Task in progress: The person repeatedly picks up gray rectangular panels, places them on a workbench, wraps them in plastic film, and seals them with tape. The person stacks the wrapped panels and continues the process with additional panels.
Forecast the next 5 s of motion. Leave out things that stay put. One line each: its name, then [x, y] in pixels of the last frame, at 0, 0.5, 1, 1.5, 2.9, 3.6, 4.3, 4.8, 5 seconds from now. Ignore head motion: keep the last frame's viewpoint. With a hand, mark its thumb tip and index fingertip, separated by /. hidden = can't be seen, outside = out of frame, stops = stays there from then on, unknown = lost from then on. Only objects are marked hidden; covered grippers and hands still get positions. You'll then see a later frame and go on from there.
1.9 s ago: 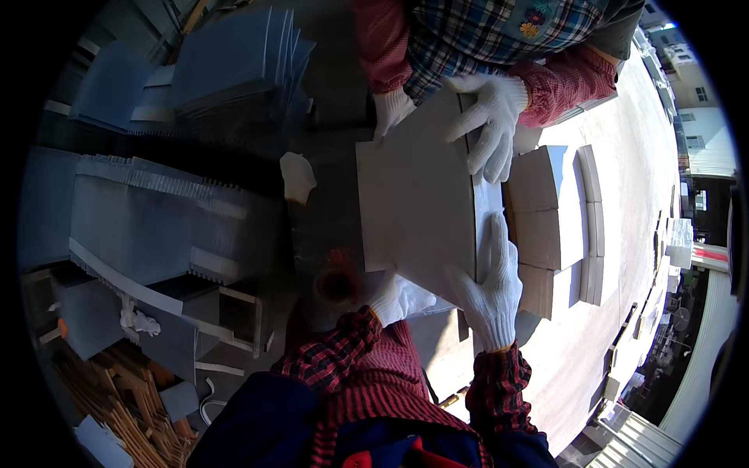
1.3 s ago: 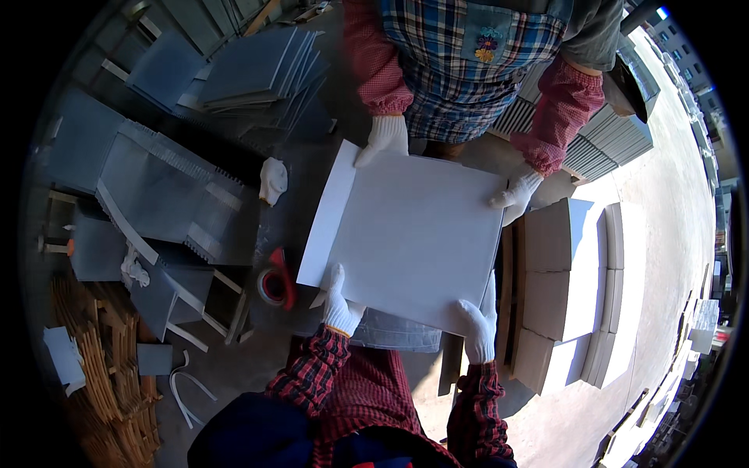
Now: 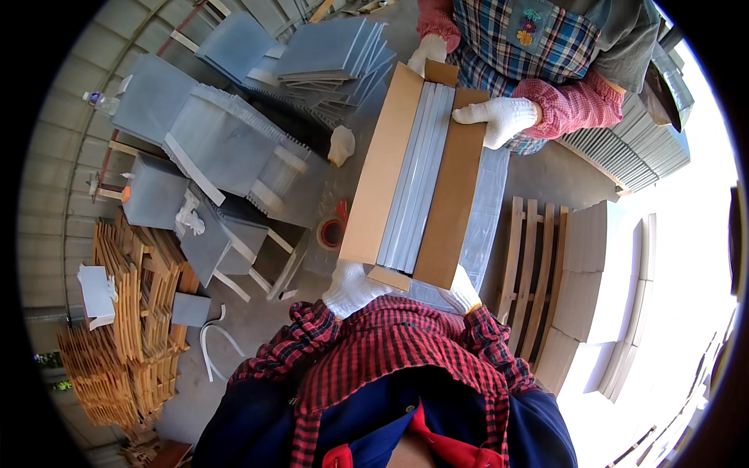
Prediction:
white cardboard box: [415, 178] [425, 189] [427, 193] [428, 180] [412, 234] [440, 182] [423, 199] [430, 198] [421, 196]
red tape dispenser: [332, 229] [332, 229] [332, 229] [332, 229] [332, 229] [333, 242] [350, 328] [352, 366] [353, 330]
left hand: [397, 281]/[387, 249] [407, 247]/[395, 215] [422, 203]/[434, 178] [421, 178]/[406, 151] [409, 220]/[443, 231] [407, 228]/[439, 238] [404, 222]/[448, 221] [389, 237]/[413, 238] [358, 241]/[378, 236]
right hand: [424, 271]/[427, 263] [435, 266]/[436, 248] [431, 253]/[442, 219] [402, 244]/[431, 203] [390, 248]/[437, 249] [337, 238]/[364, 235] [353, 332]/[364, 318] [351, 382]/[397, 368] [348, 350]/[403, 333]

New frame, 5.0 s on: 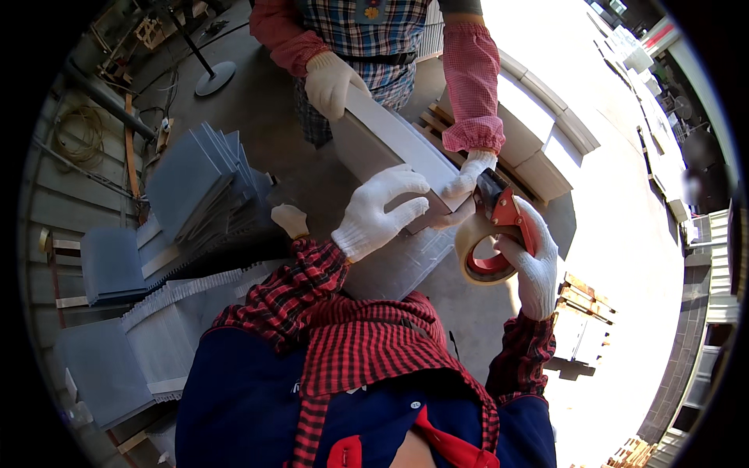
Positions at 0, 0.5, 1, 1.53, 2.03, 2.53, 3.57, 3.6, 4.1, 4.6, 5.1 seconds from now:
white cardboard box: [396, 158] [379, 150] [379, 150] [379, 150] [379, 150] [379, 150] [377, 152] [382, 160] [411, 179] [388, 146] [383, 152]
red tape dispenser: [494, 236] [465, 218] [464, 201] [436, 172] [389, 145] [383, 137] [396, 150] [402, 156] [507, 264] [472, 230] [436, 284]
left hand: [422, 204]/[425, 189] [432, 178]/[452, 192] [410, 160]/[442, 173] [340, 73]/[330, 90] [330, 95]/[332, 103] [336, 102]/[338, 109] [351, 131]/[386, 99] [355, 136]/[392, 106] [408, 179]/[442, 155] [451, 216]/[462, 170] [449, 200]/[460, 178]
right hand: [508, 247]/[509, 203] [485, 237]/[494, 196] [481, 227]/[498, 187] [475, 190]/[468, 151] [417, 160]/[418, 128] [417, 164]/[415, 129] [434, 184]/[424, 144] [439, 189]/[428, 148] [522, 299]/[515, 267] [479, 247]/[472, 224] [436, 292]/[439, 284]

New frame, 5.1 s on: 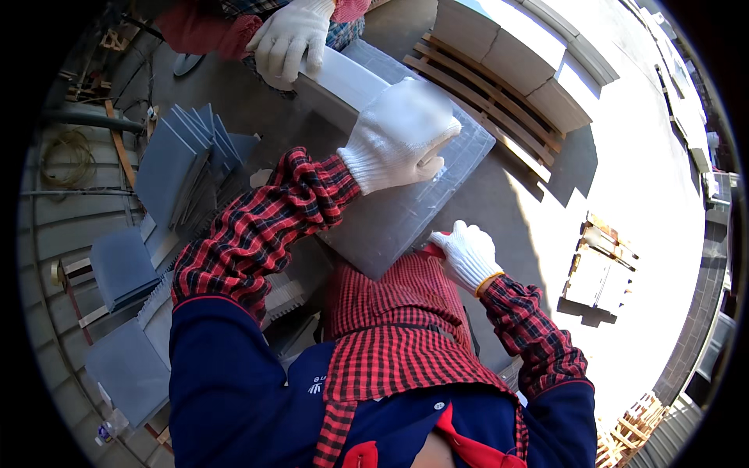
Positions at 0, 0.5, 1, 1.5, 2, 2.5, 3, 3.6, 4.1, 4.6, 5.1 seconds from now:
white cardboard box: [357, 103] [357, 113] [357, 101] [377, 91] [391, 87] [394, 94] [425, 100] [539, 119] [567, 109] [552, 103] [569, 98]
red tape dispenser: [435, 248] [355, 234] [358, 215] stops
left hand: [441, 155]/[453, 128] [410, 169]/[417, 142] [431, 173]/[397, 145] [414, 184]/[399, 176] [360, 151]/[371, 155] [336, 152]/[338, 161] [357, 149]/[356, 164] [499, 147]/[491, 154] [545, 128]/[543, 130] [538, 118]/[533, 121] [547, 107]/[544, 107]
right hand: [440, 253]/[442, 243] [360, 221]/[362, 208] [408, 114]/[439, 73] [413, 106]/[433, 50] [441, 80]/[449, 52] [456, 88]/[444, 75] [486, 118]/[478, 103] [580, 144]/[576, 130] [593, 110]/[588, 102] [592, 145]/[589, 144] [579, 128]/[582, 135]

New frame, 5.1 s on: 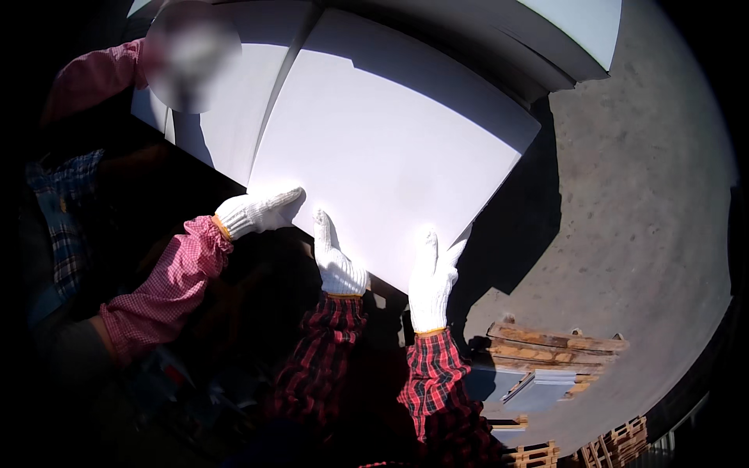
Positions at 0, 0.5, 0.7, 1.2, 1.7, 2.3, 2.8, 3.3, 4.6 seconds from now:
white cardboard box: [392, 158] [383, 135] [376, 117] [376, 117] [376, 117] [376, 117] [395, 132] [424, 113] [424, 113]
left hand: [316, 215]/[337, 196] [362, 211]/[393, 197] [449, 294]/[463, 292] [278, 336]/[292, 325] [274, 342]/[290, 333] [401, 239]/[413, 227] [388, 227]/[410, 211] [387, 236]/[404, 234] [311, 403]/[313, 398]
right hand: [428, 233]/[467, 225] [427, 203]/[459, 202] [448, 232]/[466, 218] [476, 349]/[479, 347] [448, 278]/[450, 268] [538, 138]/[529, 139] [516, 109]/[507, 113] [557, 166]/[551, 182] [248, 316]/[258, 312]

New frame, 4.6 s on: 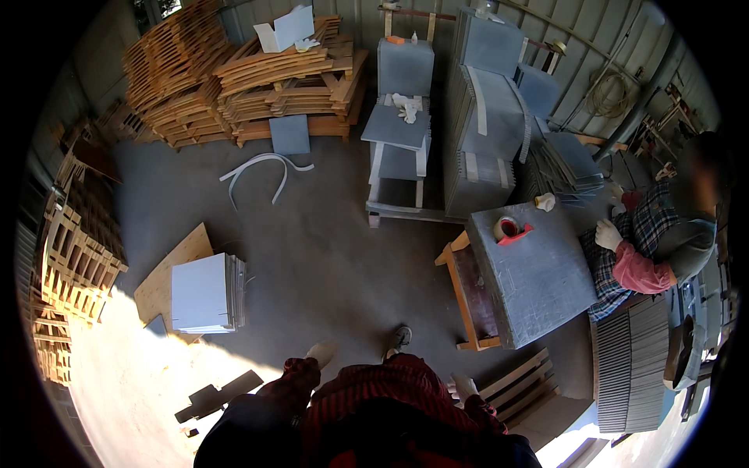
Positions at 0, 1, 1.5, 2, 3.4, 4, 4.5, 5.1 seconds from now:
gray square panel: [396, 126] [396, 126] [396, 126] [396, 126] [399, 125] [417, 192] [453, 262] [482, 301]
loose white work glove: [410, 112] [410, 112] [410, 112] [426, 133] [418, 96] stops
left hand: [335, 351]/[336, 347] [353, 163]/[355, 173] [362, 149]/[364, 153] [368, 144]/[369, 153] [373, 100]/[368, 112] [401, 134]/[396, 145] [457, 195]/[443, 207] [493, 242]/[477, 251]
right hand: [453, 373]/[448, 380] [435, 229]/[432, 235] [427, 150]/[424, 154] [423, 121]/[421, 129] [424, 126]/[421, 141] [401, 218]/[389, 224] [424, 305]/[406, 299] [481, 349]/[459, 345]

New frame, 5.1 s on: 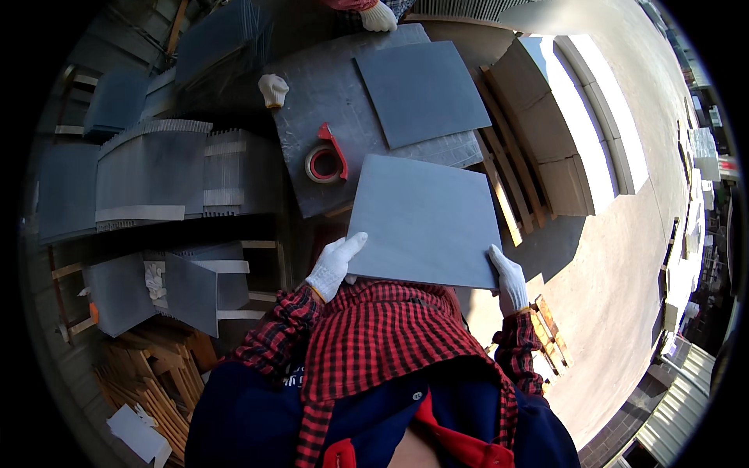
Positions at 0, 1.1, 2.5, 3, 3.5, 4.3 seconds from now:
gray square panel: [424, 222] [459, 164] [460, 180] [457, 183] [456, 177] [467, 161]
left hand: [362, 234]/[368, 245] [397, 175]/[385, 163] [394, 215]/[375, 198] [388, 216]/[373, 200] [394, 200]/[379, 187] [418, 175]/[399, 163]
right hand: [495, 243]/[485, 265] [536, 152]/[520, 149] [540, 180]/[524, 170] [532, 182]/[519, 173] [539, 168]/[520, 167] [560, 143]/[535, 141]

